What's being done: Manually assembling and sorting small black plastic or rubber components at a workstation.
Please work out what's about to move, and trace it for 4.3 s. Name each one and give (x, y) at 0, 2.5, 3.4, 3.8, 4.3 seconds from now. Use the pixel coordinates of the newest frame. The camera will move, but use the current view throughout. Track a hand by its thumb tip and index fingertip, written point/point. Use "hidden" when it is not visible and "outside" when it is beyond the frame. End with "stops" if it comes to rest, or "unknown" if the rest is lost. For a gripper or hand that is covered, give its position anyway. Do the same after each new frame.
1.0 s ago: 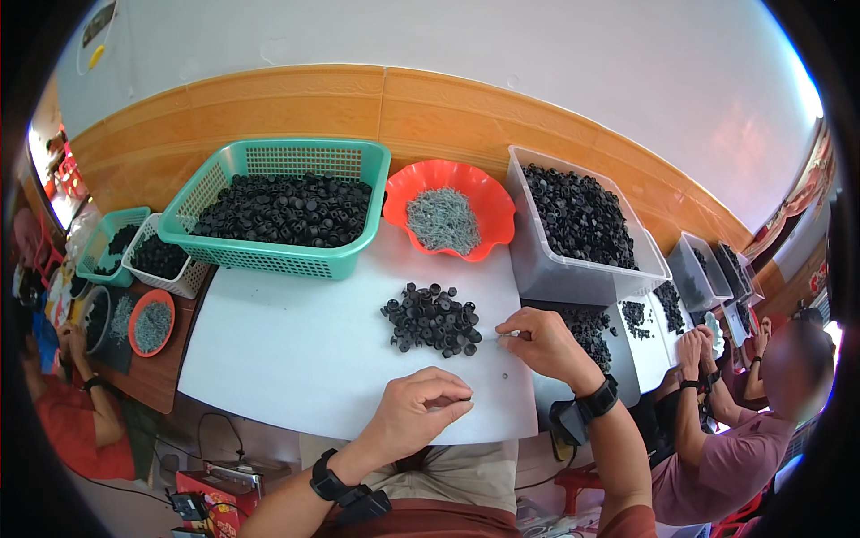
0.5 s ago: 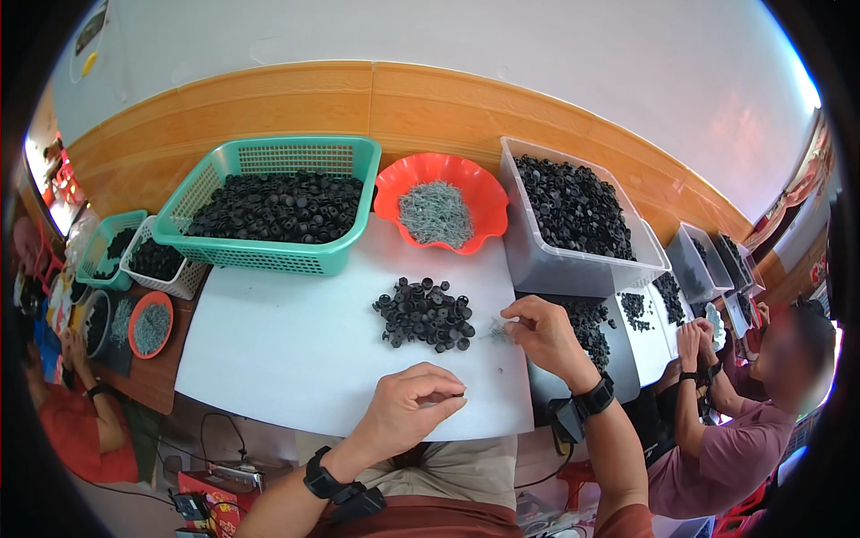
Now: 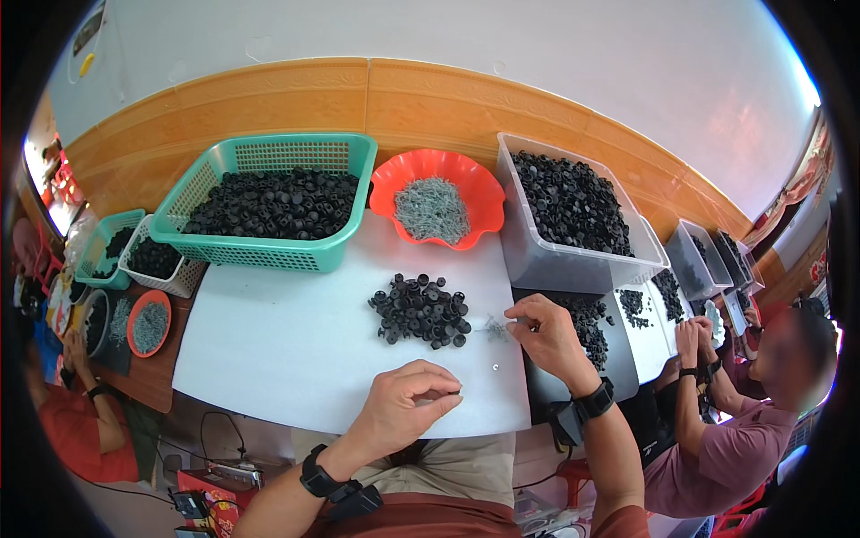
thin metal pin: hidden (505, 337) (463, 393) hidden hidden
right hand: (511, 326)/(509, 317) (522, 345)/(515, 338) (465, 400)/(460, 391) (463, 402)/(455, 392) (459, 411)/(452, 387)

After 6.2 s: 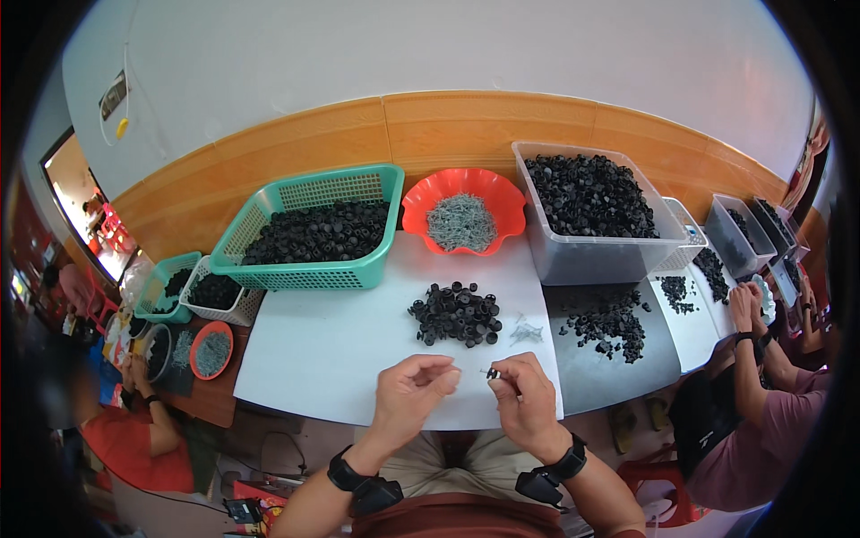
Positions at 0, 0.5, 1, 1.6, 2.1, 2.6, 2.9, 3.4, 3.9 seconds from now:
small black plastic piece: (493, 374) (497, 369) (495, 369) (503, 359) (509, 358) (507, 361) (508, 361) (508, 364) (504, 367)
thin metal pin: (485, 373) (489, 367) (487, 367) (496, 357) (500, 357) (500, 359) stops
left hand: (451, 373)/(451, 360) (417, 345)/(420, 334) (416, 346)/(415, 339) (419, 348)/(421, 333) (455, 352)/(456, 333) (475, 342)/(479, 322) (462, 352)/(468, 330) (452, 367)/(456, 350) (449, 371)/(460, 357)
right hand: (488, 383)/(492, 365) (494, 378)/(500, 364) (497, 375)/(498, 365) (499, 367)/(502, 356) (505, 365)/(506, 356) (503, 368)/(505, 359) (505, 368)/(506, 359) (506, 370)/(506, 362) (500, 373)/(504, 363)

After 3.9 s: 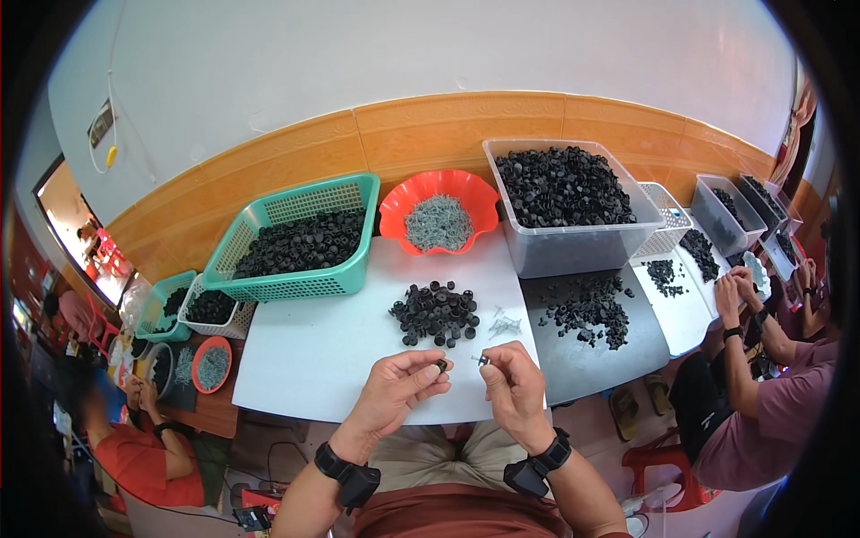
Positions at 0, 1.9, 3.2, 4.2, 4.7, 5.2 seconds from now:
small black plastic piece: (484, 360) (444, 367) (447, 369) hidden hidden hidden
thin metal pin: (476, 358) (452, 368) hidden hidden hidden hidden
right hand: (480, 367)/(484, 356) (446, 374)/(445, 361) (447, 377)/(446, 359) (451, 376)/(446, 360) (453, 379)/(448, 364) (450, 381)/(452, 371)

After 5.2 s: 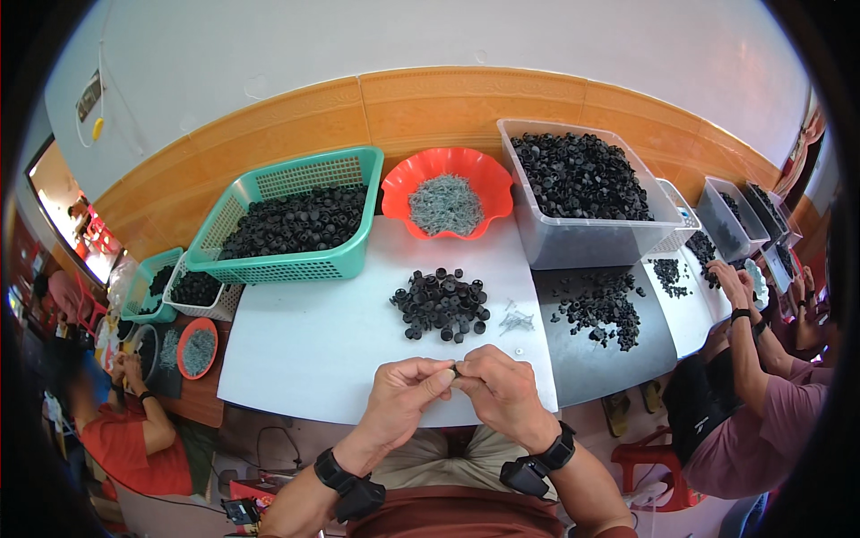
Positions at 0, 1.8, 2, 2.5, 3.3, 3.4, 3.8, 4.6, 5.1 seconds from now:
left hand: (443, 375)/(451, 366) (439, 367)/(440, 354) (439, 366)/(440, 352) (443, 363)/(444, 351) (330, 252)/(324, 236) (325, 243)/(321, 222) (380, 314)/(378, 300) (434, 362)/(432, 350) (434, 366)/(432, 354)
right hand: (456, 380)/(460, 369) (443, 381)/(443, 357) (445, 380)/(442, 359) (449, 379)/(445, 355) (460, 368)/(460, 356) (460, 371)/(460, 357) (458, 373)/(458, 359) (522, 300)/(521, 290) (521, 303)/(515, 295)

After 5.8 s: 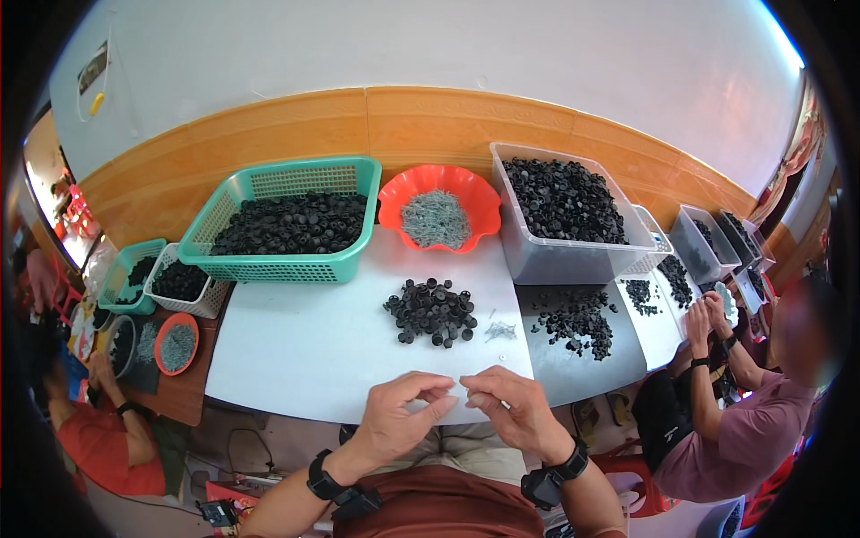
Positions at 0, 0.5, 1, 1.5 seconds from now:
thin metal pin: (460, 385) (470, 414) (481, 395) (492, 394)
left hand: (450, 400)/(447, 383) (462, 415)/(467, 410) (471, 394)/(470, 387) (442, 352)/(450, 340)
right hand: (475, 397)/(465, 383) (474, 419)/(467, 415) (488, 399)/(483, 394) (496, 400)/(493, 393)

